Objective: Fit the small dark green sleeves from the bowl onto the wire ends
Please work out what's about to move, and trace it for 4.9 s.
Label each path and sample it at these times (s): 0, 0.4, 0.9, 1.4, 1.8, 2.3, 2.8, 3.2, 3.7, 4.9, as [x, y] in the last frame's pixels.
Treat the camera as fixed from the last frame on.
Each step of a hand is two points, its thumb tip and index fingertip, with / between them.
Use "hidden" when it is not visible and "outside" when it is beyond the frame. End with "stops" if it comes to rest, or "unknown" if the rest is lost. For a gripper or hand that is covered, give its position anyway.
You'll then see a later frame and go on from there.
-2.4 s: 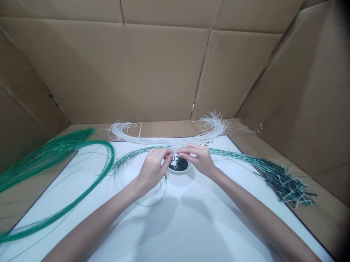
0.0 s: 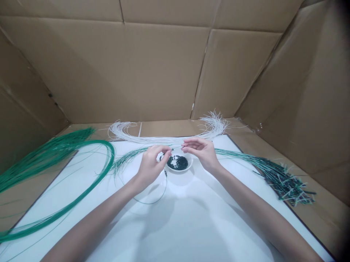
right hand: [184, 151]/[185, 142] [184, 150]/[185, 143] [186, 149]/[184, 146] [186, 150]/[181, 148] [184, 152]/[178, 149] [184, 152]/[181, 144] [184, 152]/[183, 143] [185, 151]/[185, 143] [185, 151]/[185, 143] [185, 150]/[183, 149]

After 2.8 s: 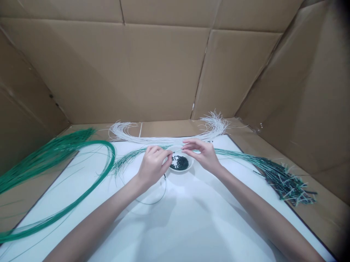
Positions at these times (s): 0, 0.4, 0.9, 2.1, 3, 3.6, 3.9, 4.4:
single thin green wire with dark sleeves: [156, 202] [156, 202] [156, 202] [156, 202] [156, 201] [159, 201] [160, 208] [160, 209]
right hand: [185, 152]/[183, 143] [186, 151]/[185, 143] [186, 151]/[186, 143] [185, 150]/[184, 149] [186, 151]/[185, 149] [187, 153]/[182, 153] [183, 154]/[179, 155] [180, 157]/[179, 156]

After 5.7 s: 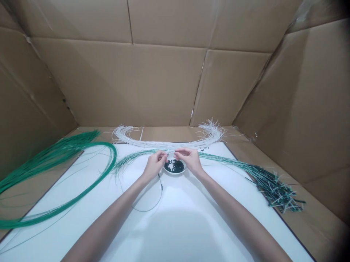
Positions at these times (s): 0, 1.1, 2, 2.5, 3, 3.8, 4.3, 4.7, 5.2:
right hand: [174, 153]/[174, 152] [180, 155]/[177, 155] [180, 158]/[179, 156] [181, 156]/[179, 154] [181, 157]/[179, 154] [182, 156]/[181, 156] stops

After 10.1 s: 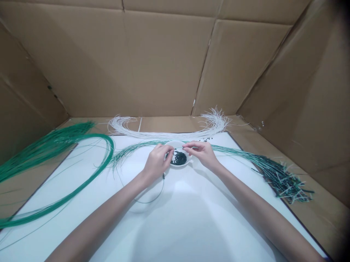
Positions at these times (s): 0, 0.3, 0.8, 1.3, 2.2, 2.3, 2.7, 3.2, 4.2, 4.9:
left hand: [172, 152]/[175, 153] [173, 152]/[175, 153] [176, 152]/[178, 154] [177, 153]/[179, 155] [176, 153]/[178, 155] [176, 154]/[178, 155] [177, 154]/[178, 155] [177, 154]/[178, 155] [175, 150]/[173, 146] [172, 147]/[176, 146]

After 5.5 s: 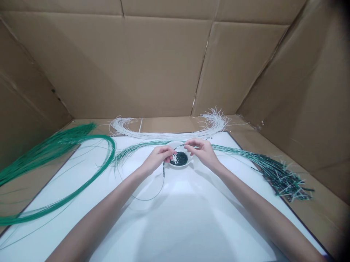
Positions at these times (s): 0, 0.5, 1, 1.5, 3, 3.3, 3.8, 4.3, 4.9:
single thin green wire with dark sleeves: [154, 198] [152, 202] [153, 189] [151, 185] [152, 183] [152, 182] [151, 182] [149, 182] [147, 183]
left hand: [175, 153]/[177, 155] [176, 155]/[178, 160] [168, 152]/[175, 151] [168, 156]/[173, 150] [168, 155]/[173, 148] [169, 154]/[172, 148] [170, 150]/[171, 151] [169, 150]/[168, 152] [170, 154]/[172, 155]
right hand: [186, 146]/[185, 146] [180, 155]/[178, 153] [191, 141]/[190, 141] [191, 141]/[191, 141] [195, 138]/[193, 138] [195, 138]/[194, 138] [194, 138]/[193, 138] [195, 141]/[190, 139] [190, 148]/[187, 146]

